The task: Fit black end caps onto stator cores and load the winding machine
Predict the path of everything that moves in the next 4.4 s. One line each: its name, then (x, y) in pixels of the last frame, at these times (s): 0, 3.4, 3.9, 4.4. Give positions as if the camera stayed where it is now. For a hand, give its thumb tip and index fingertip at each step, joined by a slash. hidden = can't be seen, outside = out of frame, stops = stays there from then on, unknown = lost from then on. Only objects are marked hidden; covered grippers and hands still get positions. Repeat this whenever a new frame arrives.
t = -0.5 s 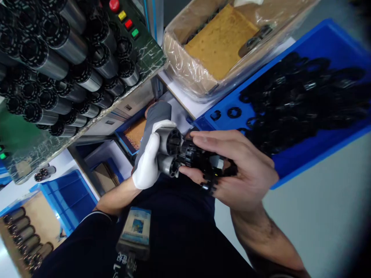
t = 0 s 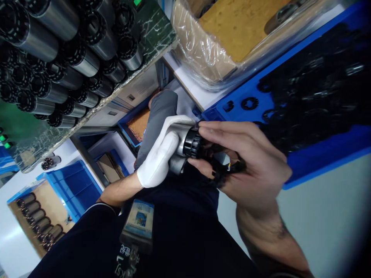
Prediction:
handful of black end caps: (213, 160) (202, 150) (207, 149) (199, 149)
right hand: (190, 156)/(199, 130) (169, 171)/(188, 133) (193, 157)/(209, 131) (184, 157)/(196, 141)

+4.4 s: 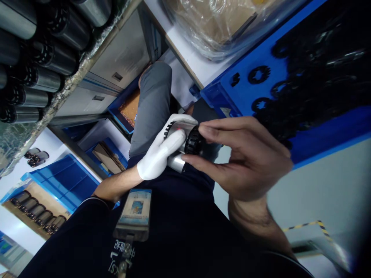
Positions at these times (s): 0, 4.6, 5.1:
pair of steel stator cores: (180, 147) outside hidden
left hand: (184, 131)/(193, 124) outside unknown

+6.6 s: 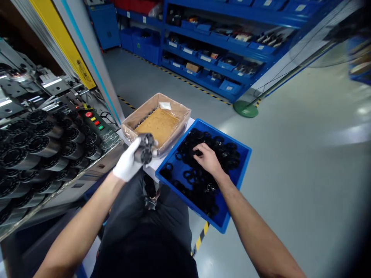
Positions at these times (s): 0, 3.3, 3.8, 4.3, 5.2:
pair of steel stator cores: (145, 148) hidden (127, 213) (127, 218) (119, 222)
handful of black end caps: (198, 153) (132, 221) (145, 227) (142, 224) (136, 217)
right hand: (191, 152)/(194, 151) (120, 227)/(126, 204) (135, 218)/(136, 209) (173, 172)/(169, 170) (126, 224)/(134, 215)

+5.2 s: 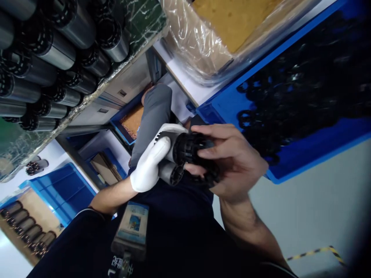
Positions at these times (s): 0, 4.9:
yellow-brown separator sheet: (235, 19) (243, 17)
right hand: (180, 162)/(198, 155) (197, 23)/(196, 9)

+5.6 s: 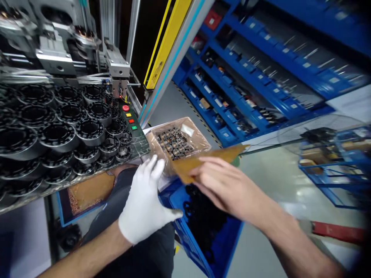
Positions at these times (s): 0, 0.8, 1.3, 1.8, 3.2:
yellow-brown separator sheet: (203, 162) (84, 187) (95, 182) (103, 179) hidden
left hand: (173, 207)/(162, 159) (80, 188)/(75, 195) unknown
right hand: (197, 179)/(197, 188) (184, 203)/(185, 194) (186, 199)/(194, 192) (181, 197)/(190, 188) (185, 191)/(187, 188)

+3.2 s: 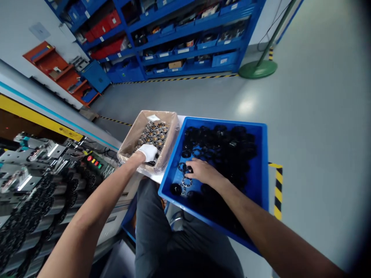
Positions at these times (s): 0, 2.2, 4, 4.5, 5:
pair of steel stator cores: (151, 159) hidden hidden hidden (133, 236)
handful of black end caps: (188, 168) (142, 250) (144, 262) (145, 262) (148, 257)
right hand: (187, 174)/(189, 169) (137, 255)/(130, 239) (139, 273)/(133, 250) (139, 274)/(131, 246) (141, 268)/(136, 239)

